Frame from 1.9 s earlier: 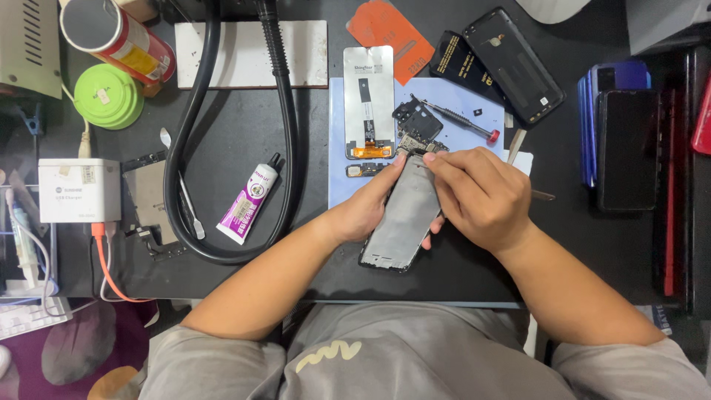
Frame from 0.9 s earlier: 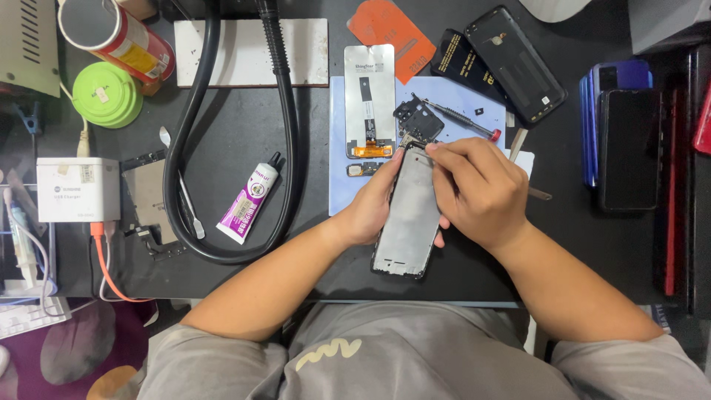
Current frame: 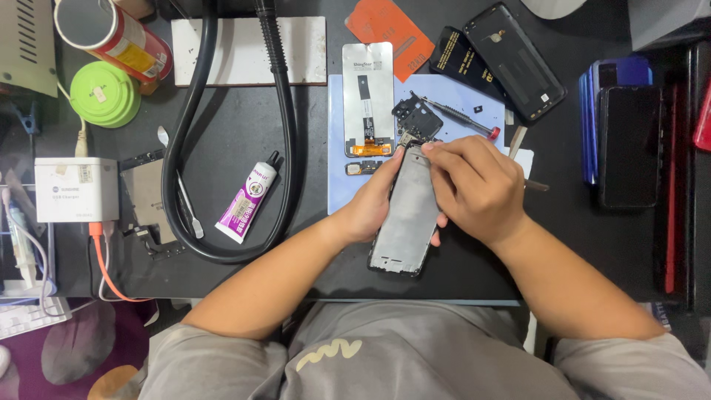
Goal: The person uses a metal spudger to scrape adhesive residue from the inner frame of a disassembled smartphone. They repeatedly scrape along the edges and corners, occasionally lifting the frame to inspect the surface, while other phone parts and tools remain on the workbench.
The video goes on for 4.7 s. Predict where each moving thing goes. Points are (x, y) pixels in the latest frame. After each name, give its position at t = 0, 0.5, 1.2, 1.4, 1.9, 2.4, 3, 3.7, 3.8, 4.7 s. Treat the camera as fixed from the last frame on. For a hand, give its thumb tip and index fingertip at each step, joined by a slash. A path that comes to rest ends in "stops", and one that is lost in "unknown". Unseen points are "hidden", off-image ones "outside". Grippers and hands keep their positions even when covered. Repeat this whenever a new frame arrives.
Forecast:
left hand: (397, 148)/(449, 179) (394, 148)/(449, 175) (404, 152)/(454, 192) (403, 152)/(452, 194) (396, 151)/(450, 181) (398, 152)/(453, 179) (402, 149)/(449, 187) (414, 155)/(454, 212) (415, 155)/(453, 213) (410, 152)/(448, 205)

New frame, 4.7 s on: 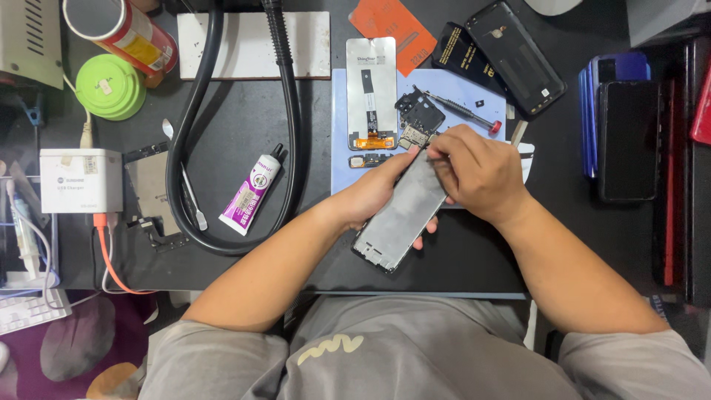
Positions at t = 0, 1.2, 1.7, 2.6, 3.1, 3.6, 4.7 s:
smartphone inner frame: (404, 209) (431, 159) (426, 143) (422, 155) (427, 157) (408, 135) (407, 115)
metal tweezers: hidden hidden (535, 122) (492, 145) (496, 153) (500, 142) (519, 128)
left hand: (413, 146)/(450, 198) (401, 134)/(439, 130) (404, 148)/(432, 101) (404, 146)/(432, 133) (420, 170)/(438, 129) (405, 129)/(416, 110) (403, 114)/(408, 102)
right hand: (434, 153)/(437, 146) (513, 109)/(511, 121) (493, 108)/(501, 105) (456, 135)/(470, 134) (464, 135)/(475, 137) (464, 136)/(466, 129) (473, 124)/(479, 109)

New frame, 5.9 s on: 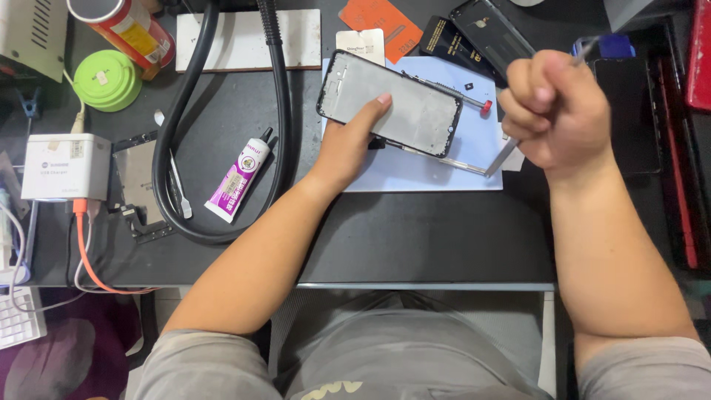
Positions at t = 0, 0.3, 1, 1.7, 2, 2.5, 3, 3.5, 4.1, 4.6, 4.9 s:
smartphone inner frame: (390, 104) (391, 106) (393, 113) (395, 116) stops
metal tweezers: (535, 111) (544, 131) (536, 146) (521, 152) (492, 232) (484, 230) (468, 209) (470, 205) (481, 216) (480, 215) (476, 212)
left hand: (382, 101)/(387, 87) (386, 105)/(389, 91) (388, 113)/(390, 98) (390, 115)/(392, 101) (391, 118)/(392, 104) (390, 119)/(394, 108) stops
right hand: (557, 56)/(555, 108) (579, 78)/(583, 130) (562, 107)/(574, 148) (549, 103)/(549, 139) (510, 158)/(518, 198) (486, 223)/(515, 278) (465, 205)/(492, 258) (468, 202)/(503, 255) (474, 216)/(513, 263) (474, 217)/(512, 265) (475, 207)/(507, 253)

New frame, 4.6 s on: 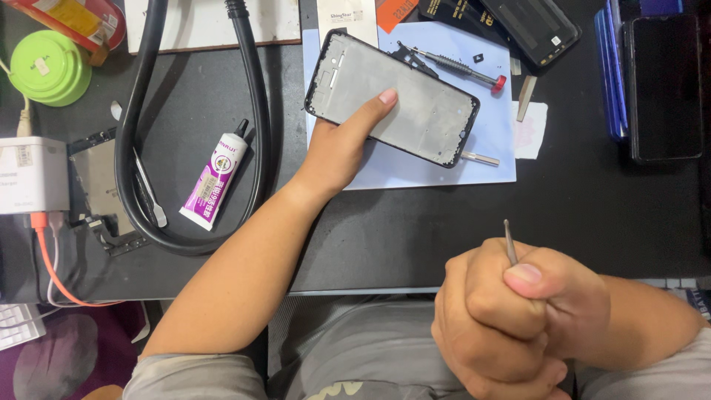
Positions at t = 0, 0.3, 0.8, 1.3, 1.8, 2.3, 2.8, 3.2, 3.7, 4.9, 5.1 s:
metal tweezers: (512, 253) (508, 249) (510, 250) (517, 247) (508, 246) (503, 251) (504, 234) (514, 241) (509, 238) (579, 176) (544, 136)
right hand: (509, 267)/(553, 316) (510, 256)/(545, 298) (511, 261)/(544, 298) (518, 255)/(546, 305) (516, 257)/(517, 302) (504, 273)/(511, 310) (502, 240)/(516, 288) (515, 248)/(538, 300) (502, 243)/(541, 294) (468, 199)/(505, 189) (545, 106)/(529, 127)

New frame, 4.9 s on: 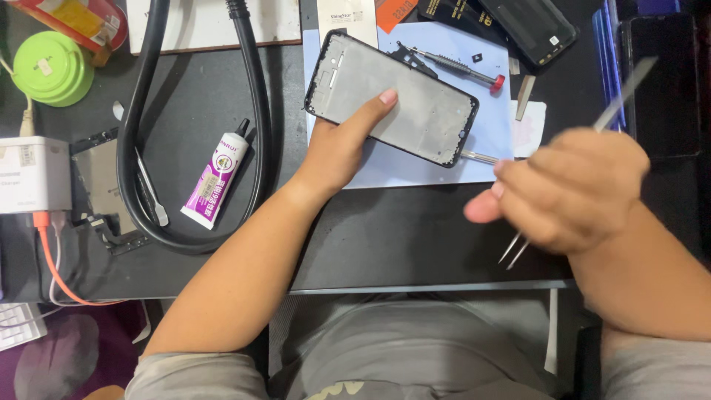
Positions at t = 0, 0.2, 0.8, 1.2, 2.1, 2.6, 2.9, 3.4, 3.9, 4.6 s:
metal tweezers: (575, 167) (541, 127) (529, 149) (530, 152) (534, 153) (534, 154) (537, 157) (536, 160) (541, 181) (538, 143)
right hand: (466, 192)/(502, 182) (541, 97)/(526, 119) (552, 77)/(567, 124) (568, 83)/(564, 126) (577, 94)/(566, 130) (577, 70)/(573, 130) (572, 82)/(575, 140) (566, 86)/(575, 145) (572, 117)/(585, 167) (552, 83)/(538, 117)

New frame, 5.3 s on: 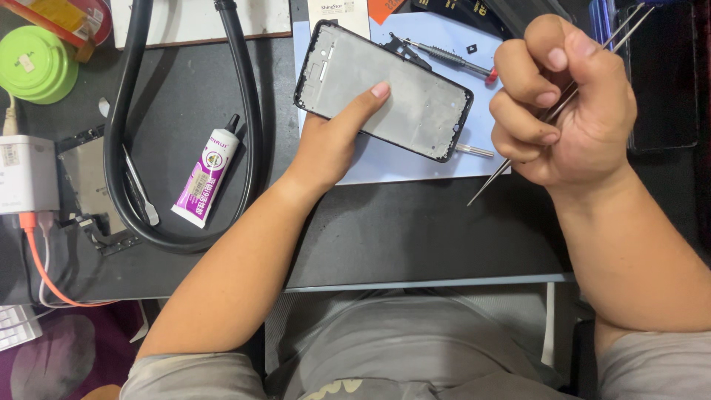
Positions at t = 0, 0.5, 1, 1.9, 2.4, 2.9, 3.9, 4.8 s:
smartphone inner frame: (383, 91) (384, 91) (385, 91) (391, 101) (387, 95) (383, 86) (385, 89) (330, 64)
metal tweezers: (558, 107) (552, 102) (550, 103) (498, 86) (509, 86) (558, 132) (548, 152) (485, 110)
left hand: (379, 93)/(383, 72) (380, 93)/(384, 73) (381, 92)/(385, 73) (389, 103)/(398, 84) (385, 96)/(389, 75) (378, 88)/(380, 68) (378, 91)/(382, 73) (318, 61)/(325, 65)
right hand: (580, 37)/(564, 81) (571, 33)/(545, 64) (559, 36)/(539, 68) (439, 78)/(467, 79) (449, 76)/(482, 61) outside/(573, 143) outside/(564, 162) (430, 163)/(472, 112)

